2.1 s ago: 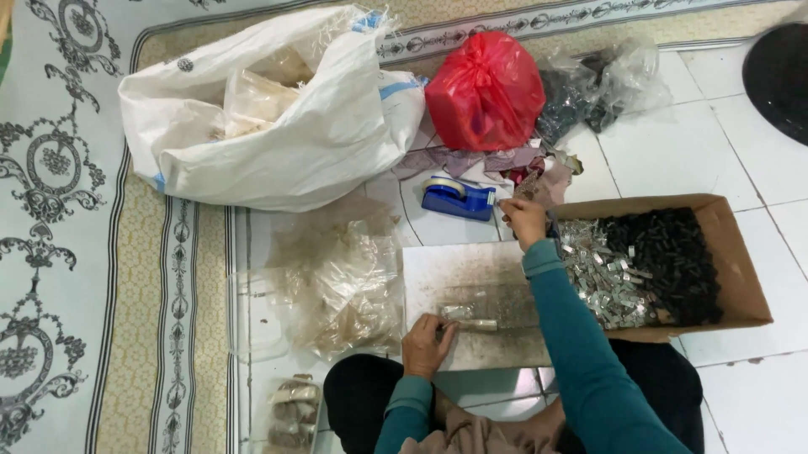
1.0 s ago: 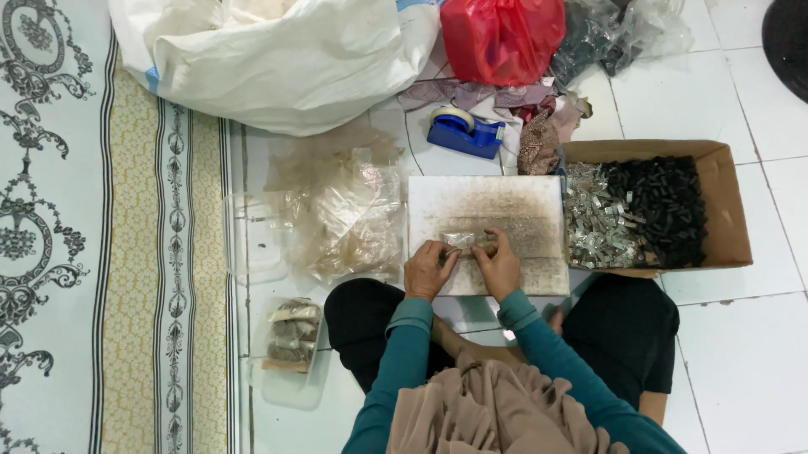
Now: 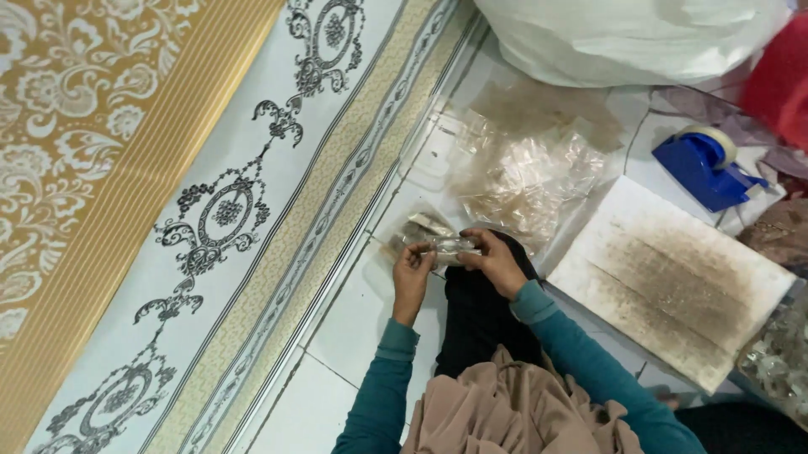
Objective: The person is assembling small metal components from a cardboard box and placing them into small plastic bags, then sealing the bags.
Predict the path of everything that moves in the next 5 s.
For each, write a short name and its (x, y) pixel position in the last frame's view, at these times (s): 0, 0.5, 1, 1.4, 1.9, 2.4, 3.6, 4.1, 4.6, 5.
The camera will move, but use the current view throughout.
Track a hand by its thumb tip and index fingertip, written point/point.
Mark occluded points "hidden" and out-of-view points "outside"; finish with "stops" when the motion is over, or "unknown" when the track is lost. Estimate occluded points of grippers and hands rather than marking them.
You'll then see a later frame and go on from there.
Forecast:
small clear packet of metal parts: (446, 250) (408, 257) (395, 257) hidden hidden hidden hidden hidden hidden hidden
brown patterned cloth: (780, 233) (780, 233) (780, 233) (751, 248) (669, 269) (655, 254) outside stops
blue tape dispenser: (707, 169) (707, 169) (707, 169) (707, 169) (707, 169) (707, 169) (665, 195) (665, 208) (675, 209) (672, 209)
left hand: (433, 253)/(428, 246) (387, 250)/(396, 235) (442, 240)/(447, 228) (624, 272)/(627, 275) (664, 246)/(667, 264) (646, 276)/(647, 282) (685, 301)/(686, 321) (671, 291)/(672, 310) (666, 289)/(663, 298) (758, 338)/(773, 335)
right hand: (456, 258)/(463, 232) (420, 279)/(419, 251) (468, 285)/(458, 270) (705, 266)/(709, 254) (679, 304)/(677, 300) (682, 293)/(673, 266) (679, 232)/(712, 210) (685, 243)/(709, 213) (709, 238)/(737, 204) (789, 352)/(799, 343)

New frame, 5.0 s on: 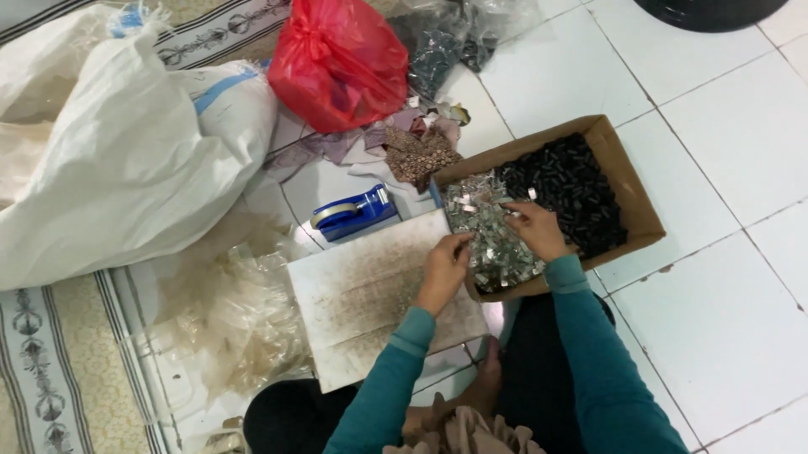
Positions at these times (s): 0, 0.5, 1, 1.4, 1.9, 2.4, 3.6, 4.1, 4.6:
bunch of small silver metal pieces: hidden hidden (497, 258) (492, 249) (487, 246) (484, 247) (489, 237) (453, 253) (359, 286)
left hand: (466, 250)/(472, 236) (479, 281)/(477, 252) (486, 262)/(491, 253) (479, 253)/(485, 233) (474, 244)/(471, 229) (477, 241)/(477, 233) (483, 243)/(477, 227) (445, 258)/(442, 242) (342, 302)/(342, 284)
right hand: (505, 220)/(506, 205) (508, 274)/(502, 252) (503, 264)/(493, 251) (508, 257)/(497, 238) (502, 246)/(499, 234) (488, 246)/(492, 244) (494, 236)/(500, 239) (457, 249)/(461, 250) (359, 282)/(363, 283)

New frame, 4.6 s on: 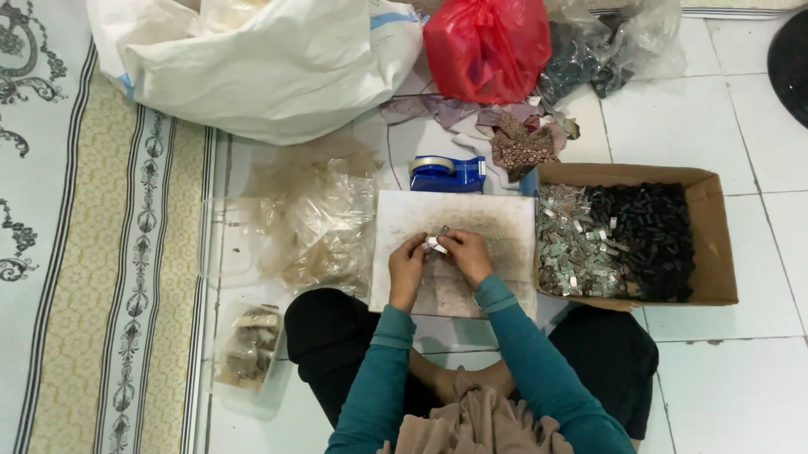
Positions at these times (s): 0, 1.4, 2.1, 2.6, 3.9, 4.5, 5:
bunch of small silver metal pieces: hidden hidden (563, 267) (571, 255) (576, 254) (575, 257) (570, 266)
left hand: (420, 249)/(423, 235) (539, 272)/(538, 262) (560, 260)/(560, 242) (563, 255)/(562, 234) (573, 252)/(576, 232) (569, 254)/(575, 243) (574, 254)/(569, 248)
right hand: (437, 240)/(439, 243) (572, 278)/(562, 275) (581, 267)/(580, 258) (587, 270)/(588, 254) (589, 261)/(587, 257) (585, 259)/(587, 250) (582, 262)/(583, 253)

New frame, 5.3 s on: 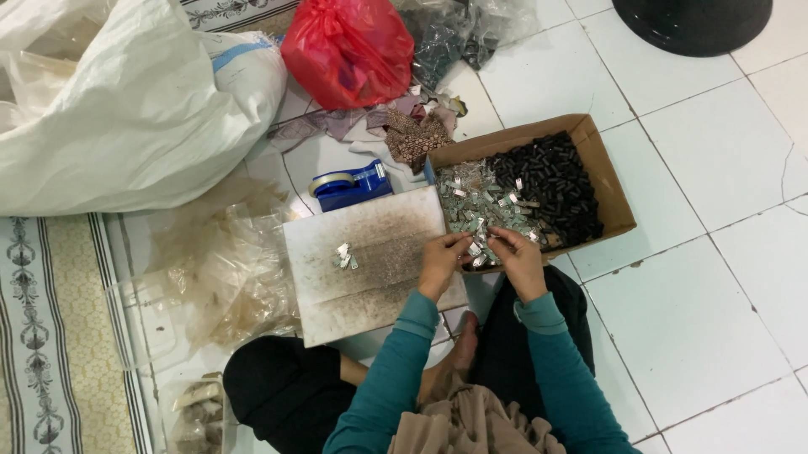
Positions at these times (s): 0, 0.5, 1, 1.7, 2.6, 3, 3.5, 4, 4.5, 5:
bunch of small silver metal pieces: (477, 246) (399, 262) (351, 274) stops
bunch of small silver metal pieces: hidden hidden hidden hidden (475, 245) (478, 248) (480, 244) (481, 245) (474, 245) (439, 249)
left hand: (471, 239)/(468, 234) (397, 258)/(398, 251) (344, 275)/(335, 259) (474, 255)/(471, 240) (468, 246)/(470, 232) (463, 248)/(465, 236) (471, 248)/(470, 236) (469, 247)/(470, 237) (461, 247)/(464, 238) (426, 252)/(428, 242)
right hand: (489, 241)/(489, 230) (405, 263)/(406, 248) (368, 267)/(363, 258) (498, 254)/(492, 244) (491, 247)/(490, 242) (490, 243)/(490, 253) (499, 247)/(495, 250) (498, 245)/(498, 243) (485, 244)/(494, 234) (446, 248)/(448, 234)

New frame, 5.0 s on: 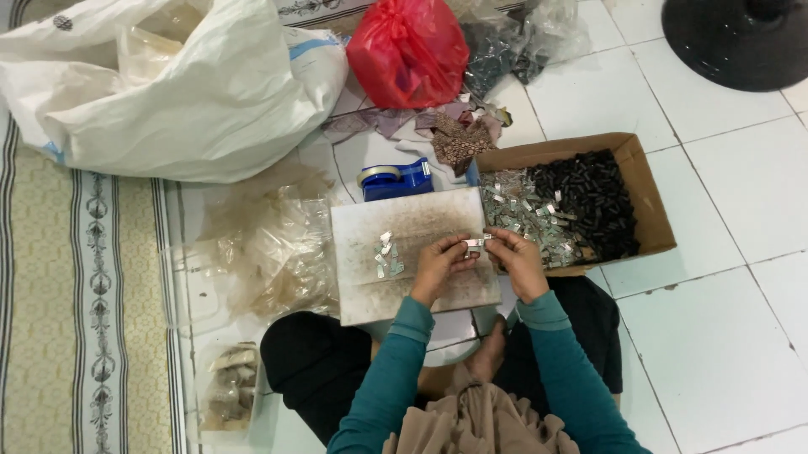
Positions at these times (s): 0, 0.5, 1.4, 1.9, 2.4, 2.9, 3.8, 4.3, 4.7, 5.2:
bunch of small silver metal pieces: (476, 245) (409, 248) (400, 244) stops
bunch of small silver metal pieces: hidden hidden hidden hidden (512, 246) (513, 241) (520, 245) (525, 244) (522, 241) (455, 252)
left hand: (466, 245)/(467, 236) (400, 248)/(402, 238) (487, 239)/(496, 230) (496, 254)/(495, 252) (507, 248)/(512, 238) (508, 241)/(504, 226) (511, 234)/(506, 222) (515, 233)/(511, 221) (517, 232)/(512, 220) (448, 255)/(444, 245)
right hand: (486, 243)/(487, 230) (413, 247)/(415, 236) (520, 244)/(518, 235) (523, 258)/(514, 254) (515, 254)/(513, 248) (520, 246)/(520, 236) (538, 240)/(538, 231) (544, 237)/(544, 228) (541, 236)/(542, 227) (467, 248)/(465, 240)

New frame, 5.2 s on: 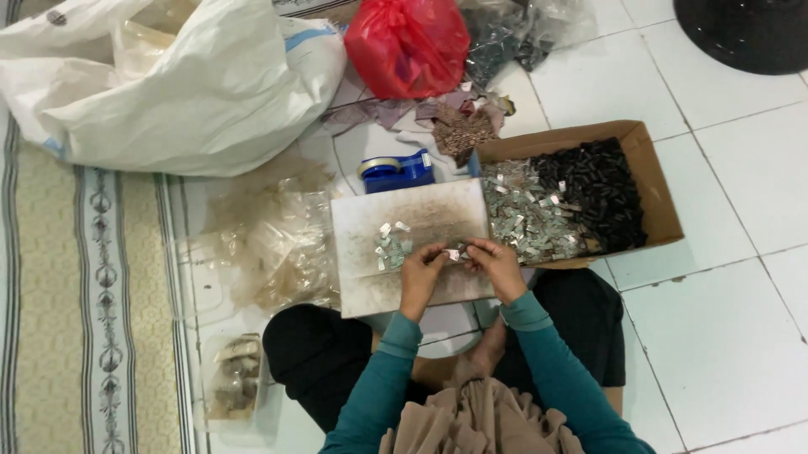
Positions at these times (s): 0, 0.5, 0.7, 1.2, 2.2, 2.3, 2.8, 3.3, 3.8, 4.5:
bunch of small silver metal pieces: (456, 253) (402, 262) (396, 258) hidden hidden hidden hidden hidden hidden hidden
small empty clear plastic bag: hidden hidden hidden (281, 278) (267, 295) (283, 303) (332, 332) (310, 354) (356, 331) (364, 303)
left hand: (448, 257)/(445, 247) (391, 268)/(395, 258) (379, 272)/(384, 261) (270, 303)/(271, 290) (232, 318)/(256, 309) (247, 310)/(257, 312) (296, 337)/(308, 331) (229, 352)/(236, 345) (365, 347)/(345, 320) (320, 320)/(321, 299)
right hand: (468, 249)/(467, 241) (419, 261)/(412, 252) (420, 255)/(412, 246) (304, 271)/(293, 265) (298, 281)/(288, 281) (322, 284)/(309, 284) (402, 281)/(391, 264) (388, 306)/(379, 299) (360, 321)/(360, 292) (401, 280)/(401, 263)

